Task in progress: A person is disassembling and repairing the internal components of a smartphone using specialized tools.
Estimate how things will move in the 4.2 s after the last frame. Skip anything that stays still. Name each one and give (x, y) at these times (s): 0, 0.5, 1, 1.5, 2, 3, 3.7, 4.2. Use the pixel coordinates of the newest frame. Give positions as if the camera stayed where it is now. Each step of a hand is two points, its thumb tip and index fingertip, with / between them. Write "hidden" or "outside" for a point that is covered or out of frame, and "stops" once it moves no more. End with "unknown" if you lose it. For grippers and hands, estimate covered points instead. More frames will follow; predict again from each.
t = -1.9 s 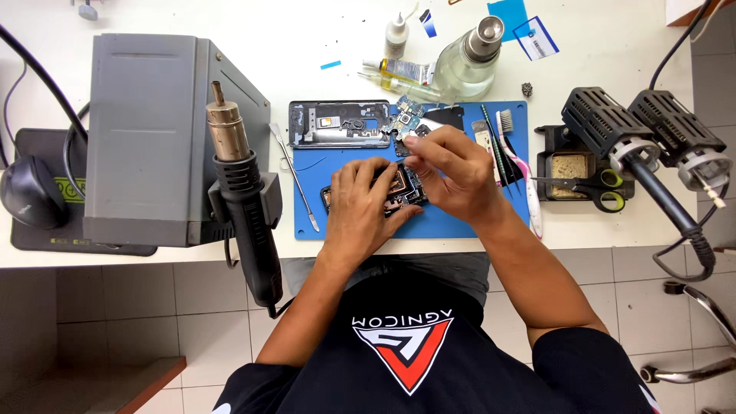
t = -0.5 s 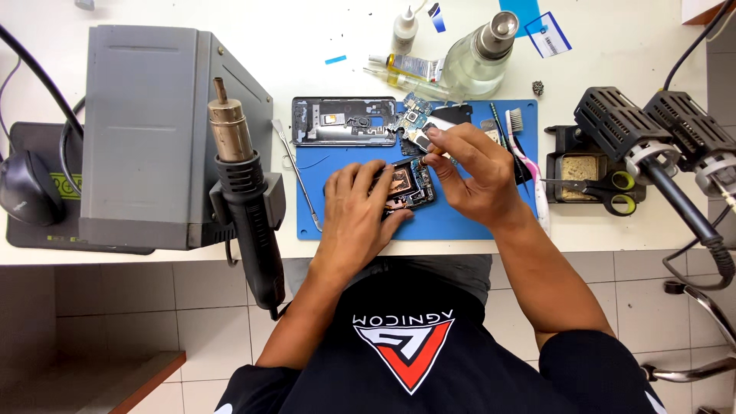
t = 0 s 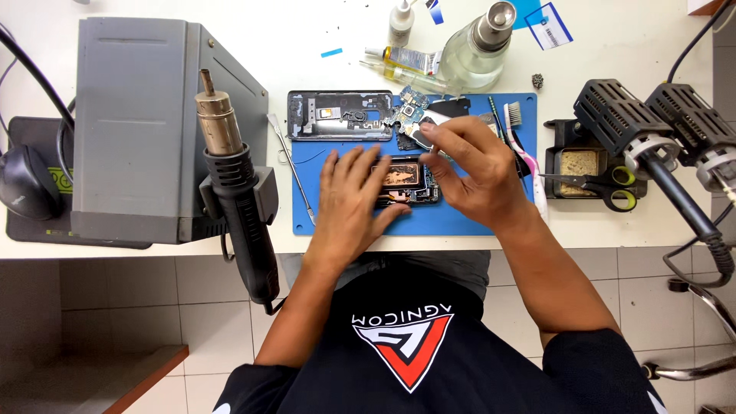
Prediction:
gold precision screwdriver: hidden hidden hidden hidden (440, 148) (454, 142) (474, 138) (473, 141)
left hand: (409, 208)/(388, 158) (406, 207)/(371, 146) (405, 207)/(370, 146) (405, 206)/(375, 149) (404, 204)/(378, 152) (402, 187)/(387, 154) (426, 172)/(420, 163) (419, 163)/(419, 155)
right hand: (426, 151)/(421, 125) (430, 150)/(420, 128) (433, 151)/(426, 134) (424, 156)/(421, 131) (431, 152)/(430, 126) (456, 138)/(469, 108) (484, 130)/(515, 98) (480, 130)/(507, 103)

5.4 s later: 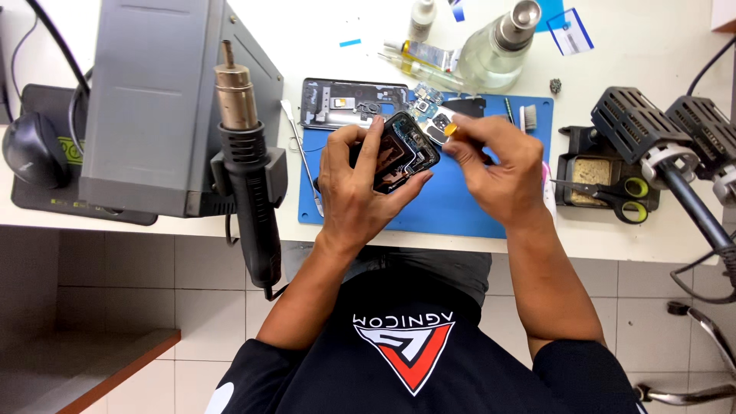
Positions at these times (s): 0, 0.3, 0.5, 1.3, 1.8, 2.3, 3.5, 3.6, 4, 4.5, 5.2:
opened black smartphone chassis: (389, 158) (378, 144) (387, 133) (419, 151) (418, 151) (421, 156) (413, 156) (413, 156) (419, 161) (422, 161) (413, 155)
gold precision screwdriver: (451, 131) hidden hidden hidden hidden hidden hidden hidden hidden hidden (450, 175)
left hand: (428, 170)/(380, 115) (421, 151)/(363, 103) (436, 142)/(375, 88) (459, 168)/(435, 109) (457, 167)/(431, 108) (461, 175)/(434, 118) (453, 173)/(420, 118) (453, 175)/(422, 118) (463, 180)/(431, 127) (464, 187)/(434, 132) (457, 170)/(418, 114)
right hand: (443, 139)/(455, 121) (413, 180)/(417, 178) (411, 182)/(417, 178) (458, 140)/(466, 119) (456, 135)/(461, 119) (464, 127)/(460, 133) (460, 147)/(458, 128) (457, 146)/(458, 129) (455, 137)/(448, 136) (461, 130)/(460, 138) (467, 140)/(460, 120)

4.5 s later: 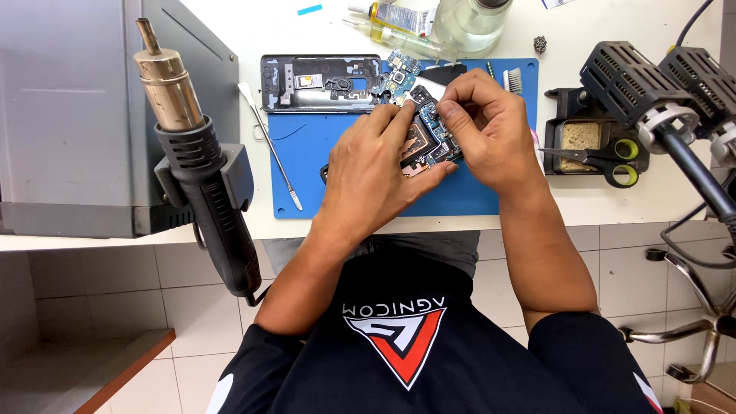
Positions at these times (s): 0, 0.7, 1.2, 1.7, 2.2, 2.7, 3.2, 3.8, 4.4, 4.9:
opened black smartphone chassis: (403, 140) (392, 135) (403, 127) (341, 115) (342, 120) (354, 134) (372, 162) (402, 182) stops
gold precision screwdriver: hidden (436, 160) (436, 160) (436, 160) (401, 164) (464, 123) (470, 134) (490, 146) stops
left hand: (450, 165)/(414, 107) (441, 148)/(394, 88) (394, 115)/(394, 90) (321, 105)/(316, 94) (324, 106)/(321, 98) (329, 107)/(330, 101) (353, 126)/(342, 79) (395, 136)/(397, 100) (398, 137)/(399, 105) (399, 138)/(401, 109)
right hand: (442, 102)/(442, 112) (450, 113)/(440, 91) (477, 86)/(473, 65) (413, 159)/(402, 151) (408, 162)/(414, 162) (467, 117)/(470, 122) (446, 146)/(444, 147) (447, 144)/(461, 141) (458, 138)/(469, 140) (455, 140)/(465, 140)

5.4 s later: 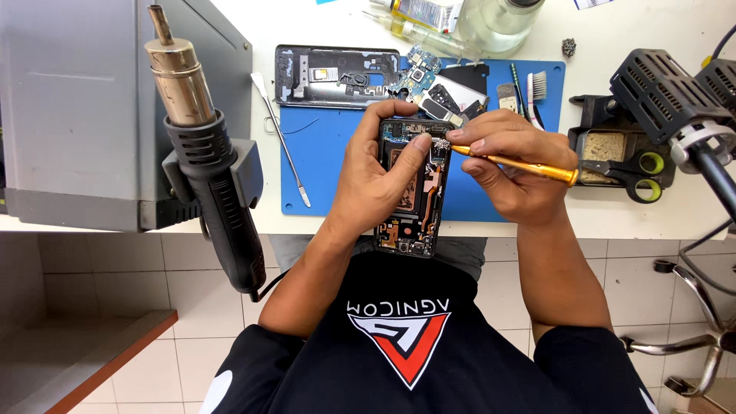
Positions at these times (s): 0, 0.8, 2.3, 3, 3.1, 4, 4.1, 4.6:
opened black smartphone chassis: (413, 187) (414, 194) (414, 190) (412, 185) (409, 181) (364, 162) (367, 158) (378, 155)
gold precision screwdriver: (512, 162) (512, 165) (516, 150) (521, 143) (525, 146) hidden hidden hidden
left hand: (425, 145)/(413, 115) (425, 157)/(416, 132) (425, 153)/(420, 124) (404, 135)/(412, 105) (398, 128)/(406, 103) (356, 134)/(314, 80) (366, 134)/(335, 88) (372, 123)/(364, 94)
right hand: (464, 160)/(474, 155) (464, 164)/(474, 160) (478, 149)/(486, 142) (487, 140)/(491, 135) (494, 145)/(496, 137) (424, 157)/(426, 161) (414, 152)/(420, 163) (432, 159)/(427, 164)

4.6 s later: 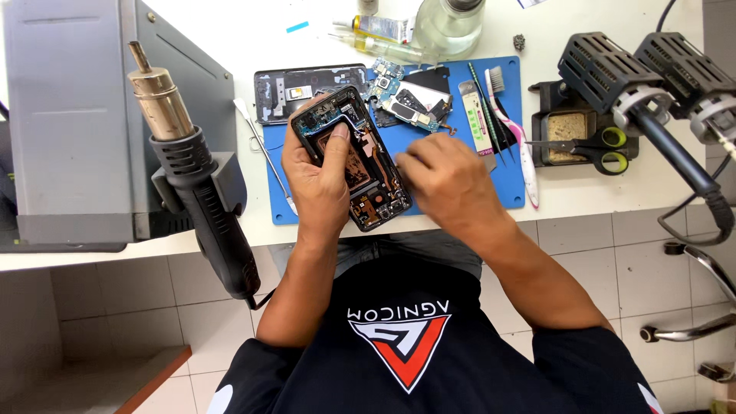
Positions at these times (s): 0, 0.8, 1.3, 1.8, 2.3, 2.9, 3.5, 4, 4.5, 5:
opened black smartphone chassis: (352, 159) (402, 151) (405, 153) (397, 162) (390, 158) (426, 127) (423, 127) (421, 128) (422, 137) (427, 135)
flat metal pry tool with green and pink label: (477, 123) (475, 122) (505, 112) (489, 124) (454, 160) (474, 122) (463, 114) (456, 119) (452, 121) (447, 144)
left hand: (343, 130)/(332, 106) (396, 112)/(393, 82) (396, 116)/(380, 84) (402, 118)/(380, 82) (387, 116)/(360, 69) (388, 125)/(360, 84) (383, 136)/(355, 106) (382, 136)/(354, 104) (388, 139)/(369, 98) (385, 138)/(368, 96)
right hand: (407, 160)/(404, 164) (480, 154)/(480, 122) (462, 117)/(477, 110) (450, 124)/(464, 117) (414, 145)/(436, 150) (443, 112)/(446, 104) (429, 104)/(432, 99) (427, 113)/(428, 105) (414, 115)/(417, 106) (414, 139)/(421, 122)

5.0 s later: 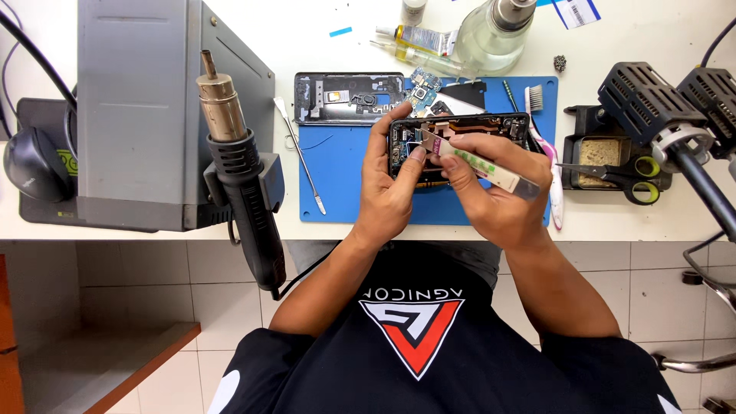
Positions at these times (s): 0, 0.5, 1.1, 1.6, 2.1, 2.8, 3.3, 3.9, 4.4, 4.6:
opened black smartphone chassis: (459, 149) (464, 145) (464, 148) (461, 159) (455, 167) (457, 173) (451, 180) (433, 151) (412, 167) (421, 176)
flat metal pry tool with green and pink label: (481, 164) (451, 180) (447, 196) (494, 157) (498, 163) (511, 173) (503, 188) (465, 199) (476, 191) (494, 143)
left hand: (416, 149)/(404, 106) (416, 151)/(391, 95) (394, 132)/(406, 119) (395, 143)/(416, 120) (393, 147)/(422, 129) (394, 149)/(430, 141) (398, 145)/(434, 137) (359, 138)/(435, 116) (336, 140)/(425, 106) (351, 135)/(442, 134)
right hand: (448, 155)/(456, 139) (425, 168)/(424, 160) (415, 171)/(413, 165) (469, 142)/(472, 128) (467, 141)/(475, 132) (477, 154)/(482, 138) (476, 177)/(475, 164) (437, 193)/(438, 175) (446, 193)/(446, 171) (457, 148)/(462, 123)

